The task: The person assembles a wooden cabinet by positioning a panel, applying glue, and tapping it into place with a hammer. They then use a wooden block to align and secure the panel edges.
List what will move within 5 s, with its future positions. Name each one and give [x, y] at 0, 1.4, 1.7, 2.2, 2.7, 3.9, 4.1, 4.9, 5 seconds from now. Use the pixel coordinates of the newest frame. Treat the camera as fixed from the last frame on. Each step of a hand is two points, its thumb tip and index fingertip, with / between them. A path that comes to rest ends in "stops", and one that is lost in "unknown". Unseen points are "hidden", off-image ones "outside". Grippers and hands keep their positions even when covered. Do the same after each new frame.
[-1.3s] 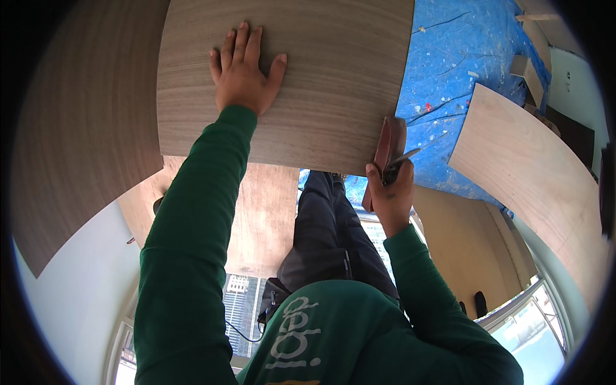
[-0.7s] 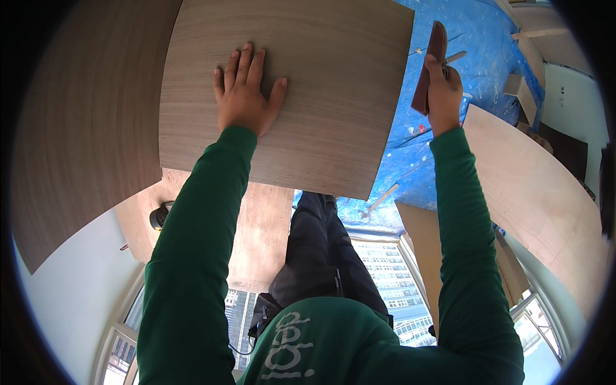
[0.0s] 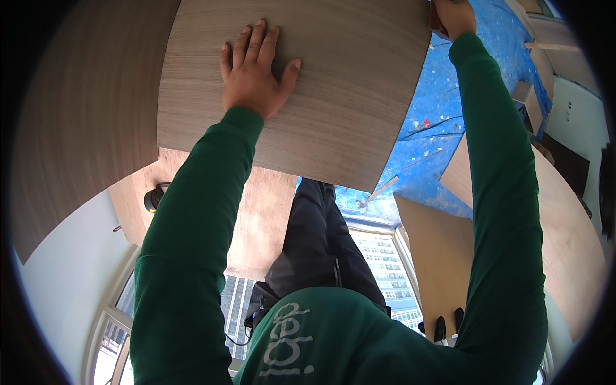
wooden hand plane: [437, 12] [373, 227] [402, 213] [411, 209] [396, 192] [385, 213] [378, 219] [380, 218] [384, 216]
clump of wood shavings: hidden hidden hidden hidden [402, 211] [486, 172] [511, 170] hidden hidden
left hand: [294, 62]/[274, 28] [292, 60]/[272, 27] [291, 62]/[271, 28] [373, 217]/[375, 170] [387, 234]/[389, 221] [372, 248]/[379, 231] [365, 252]/[371, 241] [365, 254]/[368, 248] [370, 255]/[372, 247]
right hand: outside [362, 224]/[376, 221] [398, 217]/[399, 211] [420, 216]/[405, 201] [406, 216]/[403, 204] [494, 178]/[495, 173] [505, 173]/[507, 172] [420, 209]/[418, 212] [393, 229]/[388, 223]

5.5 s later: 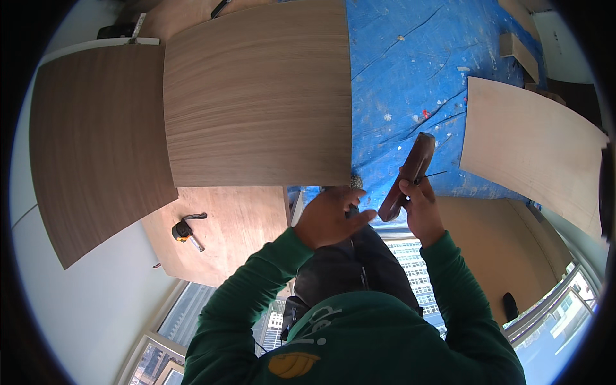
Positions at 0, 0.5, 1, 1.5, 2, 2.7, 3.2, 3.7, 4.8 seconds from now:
wooden hand plane: [408, 177] [391, 56] [369, 1] outside [356, 3] [353, 43] [355, 146] [383, 195] [358, 2]
left hand: [366, 213]/[357, 191] [243, 93]/[221, 78] stops
right hand: [404, 182]/[400, 171] [393, 45]/[386, 50] outside outside outside [339, 37]/[368, 39] [339, 151]/[365, 148] [375, 195]/[385, 194] outside

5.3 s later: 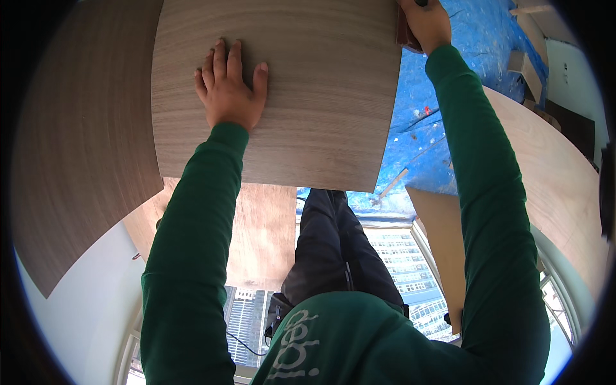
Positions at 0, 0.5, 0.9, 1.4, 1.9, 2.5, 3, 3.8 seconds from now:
wooden hand plane: [407, 14] [383, 183] [431, 67] outside outside [404, 28] [391, 130] [427, 40]
right hand: outside/[418, 1] [372, 179]/[390, 182] [428, 58]/[429, 65] outside outside [400, 15]/[416, 22] [376, 130]/[396, 135] [424, 28]/[424, 36]

